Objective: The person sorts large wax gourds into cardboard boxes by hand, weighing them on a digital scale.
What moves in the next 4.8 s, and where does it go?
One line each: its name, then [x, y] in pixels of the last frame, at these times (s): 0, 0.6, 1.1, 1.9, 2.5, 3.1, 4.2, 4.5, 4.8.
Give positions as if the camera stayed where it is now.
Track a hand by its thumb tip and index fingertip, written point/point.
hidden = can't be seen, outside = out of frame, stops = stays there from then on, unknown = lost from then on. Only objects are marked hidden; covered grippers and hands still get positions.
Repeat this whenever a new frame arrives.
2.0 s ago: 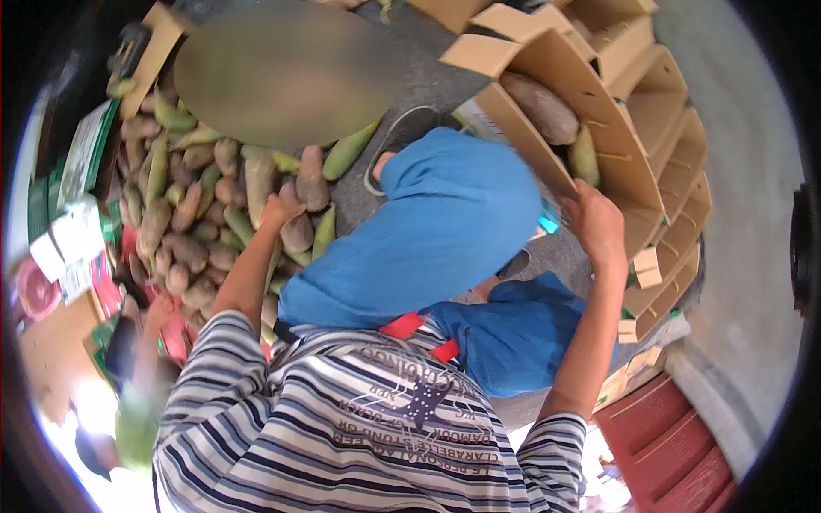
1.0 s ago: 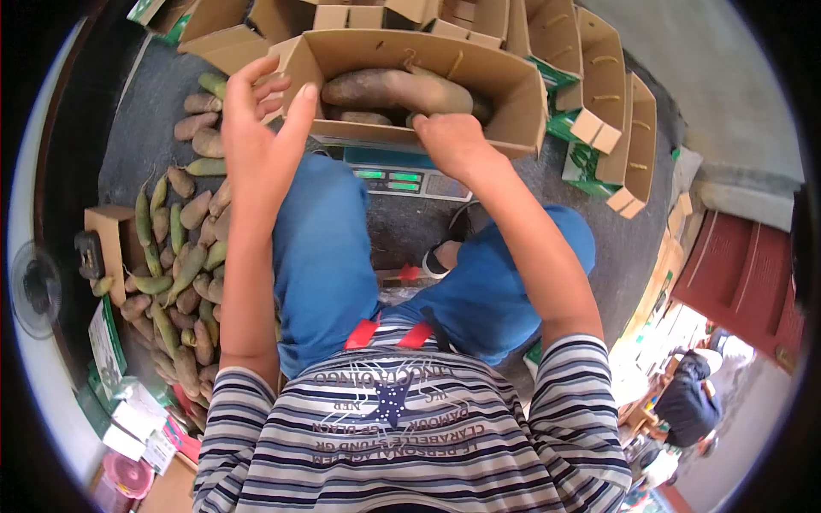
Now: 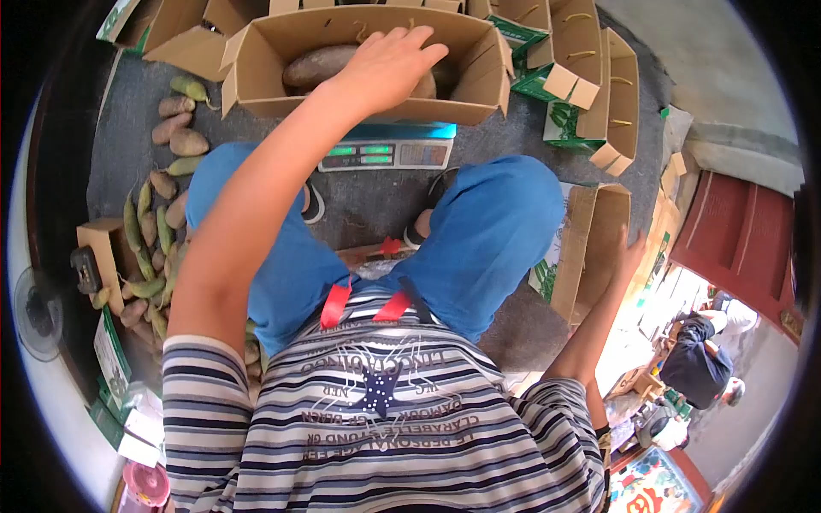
worn cardboard box with yellow handles: [584, 254] [586, 252] [673, 242] outside [528, 6] stops
large brown-green gourd: [353, 69] [354, 72] [360, 68] outside [149, 161] [198, 256] stops
left hand: [416, 68]/[442, 44] [408, 83]/[420, 59] [411, 65]/[416, 37] outside [139, 166]/[125, 153] [165, 221]/[151, 219] [355, 120]/[352, 97] [350, 108]/[353, 96] [353, 105]/[354, 103]
right hand: [625, 227]/[643, 229] [574, 262]/[582, 264] [665, 267]/[668, 270] [520, 39]/[521, 35] [463, 162]/[460, 142] [449, 156]/[449, 137] [428, 444]/[363, 422] [606, 310]/[512, 318] [496, 40]/[492, 40]

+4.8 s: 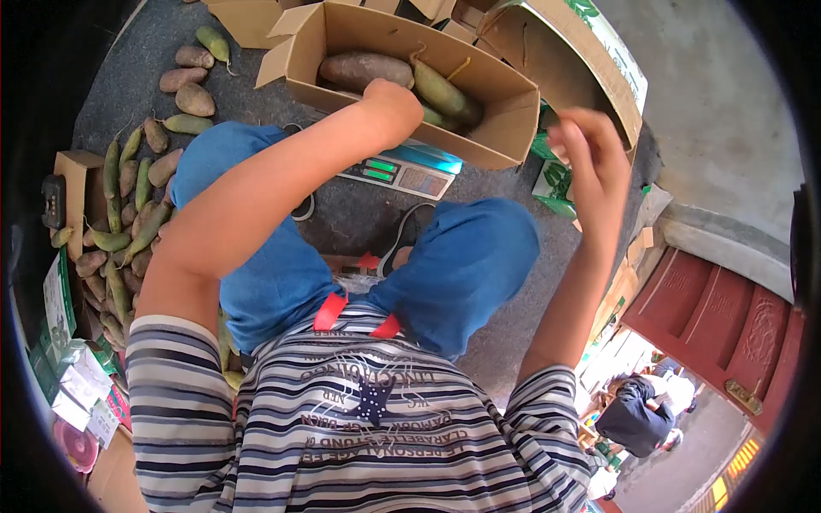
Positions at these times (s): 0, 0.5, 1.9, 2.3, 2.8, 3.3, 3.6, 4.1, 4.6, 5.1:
cardboard box with open end flaps: [410, 87] [420, 84] [515, 360] [504, 352] [504, 352] [504, 352] hidden hidden hidden hidden
worn cardboard box with yellow handles: [571, 71] [571, 71] [571, 71] [575, 69] [598, 68] [439, 65] [418, 84] [413, 83] [401, 87] [403, 80]
left hand: [394, 122]/[394, 119] [394, 118]/[404, 117] [459, 165]/[467, 151] [430, 166]/[433, 148] [417, 169]/[427, 161] [418, 192]/[424, 180] [415, 200]/[417, 190] [417, 223]/[423, 209] [413, 212]/[424, 198] [438, 196]/[443, 182]
right hand: [568, 125]/[562, 121] [453, 57]/[464, 51] [569, 349]/[573, 346] [604, 88]/[584, 86] [626, 72]/[620, 71] [448, 120]/[460, 115] [412, 141]/[423, 129] [402, 144]/[400, 109] [396, 118]/[407, 107] [424, 109]/[433, 104]

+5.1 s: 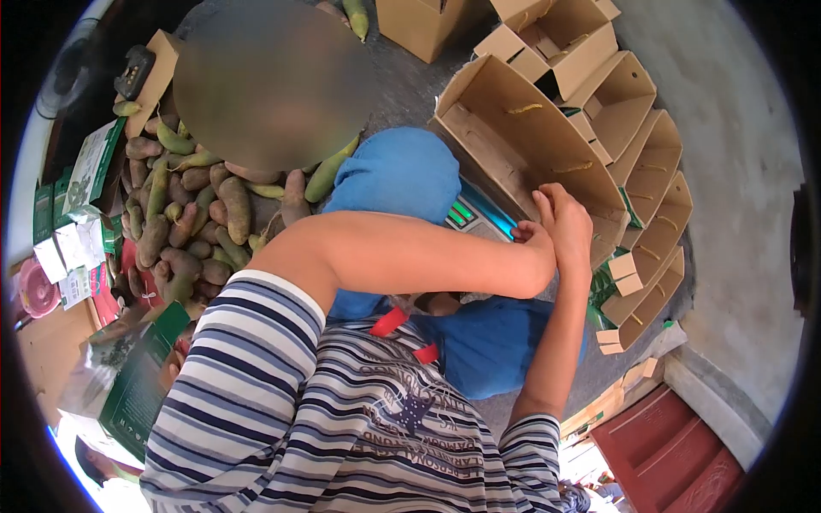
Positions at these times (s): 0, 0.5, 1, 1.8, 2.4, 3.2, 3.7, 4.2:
worn cardboard box with yellow handles: [529, 154] [525, 159] [530, 155] [547, 182] [545, 180] [546, 174] [543, 164] [539, 166]
green and white printed cardboard box: hidden hidden hidden [541, 431] [535, 393] [659, 404] [675, 207] [680, 241]
left hand: [510, 269]/[518, 257] [505, 277]/[514, 260] [517, 272]/[526, 259] [512, 255]/[522, 240] [509, 257]/[521, 241] [510, 262]/[521, 248] [513, 246]/[522, 235] [513, 245]/[521, 238]
right hand: [540, 194]/[546, 192] [538, 194]/[545, 190] [534, 192]/[540, 187] [614, 363]/[619, 358] [522, 397]/[531, 399] [651, 450]/[651, 439] [677, 236]/[676, 232] [734, 304]/[733, 288]

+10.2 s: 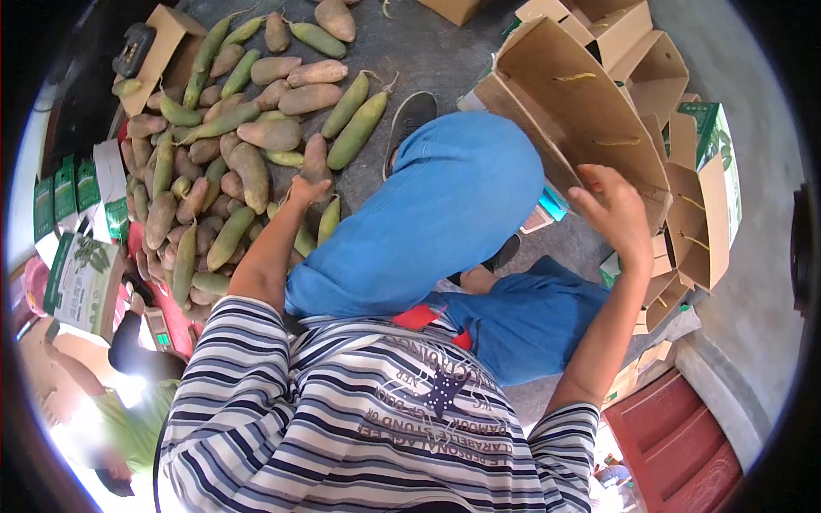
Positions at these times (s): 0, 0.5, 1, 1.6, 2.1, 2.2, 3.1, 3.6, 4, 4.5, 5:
worn cardboard box with yellow handles: [571, 128] [579, 130] [592, 136] [592, 136] [592, 136] [592, 136] [571, 126] [584, 131] [585, 135] [574, 133] [569, 128]
thick reddish-brown gourd: [316, 164] [320, 170] [440, 22] [542, 103] hidden hidden hidden [524, 99] stops
green gourd: hidden hidden hidden hidden hidden hidden [271, 251] [340, 64] [582, 117] hidden hidden
left hand: [330, 182]/[301, 181] [321, 164]/[321, 176] [447, 54]/[427, 22] [554, 126]/[564, 87] [585, 128]/[596, 96] [572, 103]/[577, 68] [292, 238]/[270, 225] [371, 83]/[347, 56] [530, 52]/[523, 34] [321, 191]/[309, 180] [233, 247]/[223, 230]
right hand: [581, 190]/[588, 170] [575, 193]/[581, 186] outside outside [773, 258]/[771, 179] [669, 133]/[650, 109] [574, 188]/[579, 176] [573, 190]/[579, 185] [579, 190]/[575, 188] [573, 190]/[575, 178] [573, 186]/[576, 173]

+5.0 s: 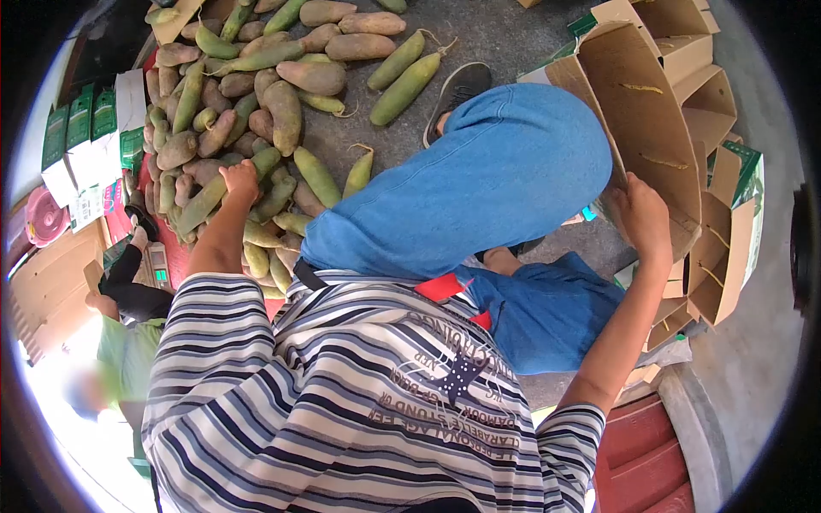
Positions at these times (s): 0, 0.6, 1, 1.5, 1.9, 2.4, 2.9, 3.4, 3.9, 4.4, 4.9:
worn cardboard box with yellow handles: [629, 135] [630, 133] [635, 139] [654, 189] [636, 139] [633, 132] [640, 140] [648, 151] [642, 144] [636, 135] [641, 137]
light green gourd: [254, 172] [306, 168] [378, 99] [670, 131] [607, 144] stops
long dull green gourd: [201, 205] [201, 205] hidden hidden hidden [313, 136] [346, 122] [592, 53] [613, 117] stops
smooth green gourd with curly tail: [405, 88] [405, 88] [405, 88] [405, 88] [405, 88] [405, 88] [405, 88] [405, 88] [405, 88] [406, 85] [426, 80]
left hand: [252, 187]/[244, 169] [320, 169]/[294, 161] [389, 97]/[369, 80] [690, 161]/[719, 110] [476, 64]/[477, 44] [304, 161]/[292, 143] [345, 150]/[325, 134] [592, 86]/[616, 35] [430, 102]/[430, 82] [389, 121]/[371, 102] [422, 83]/[419, 100]

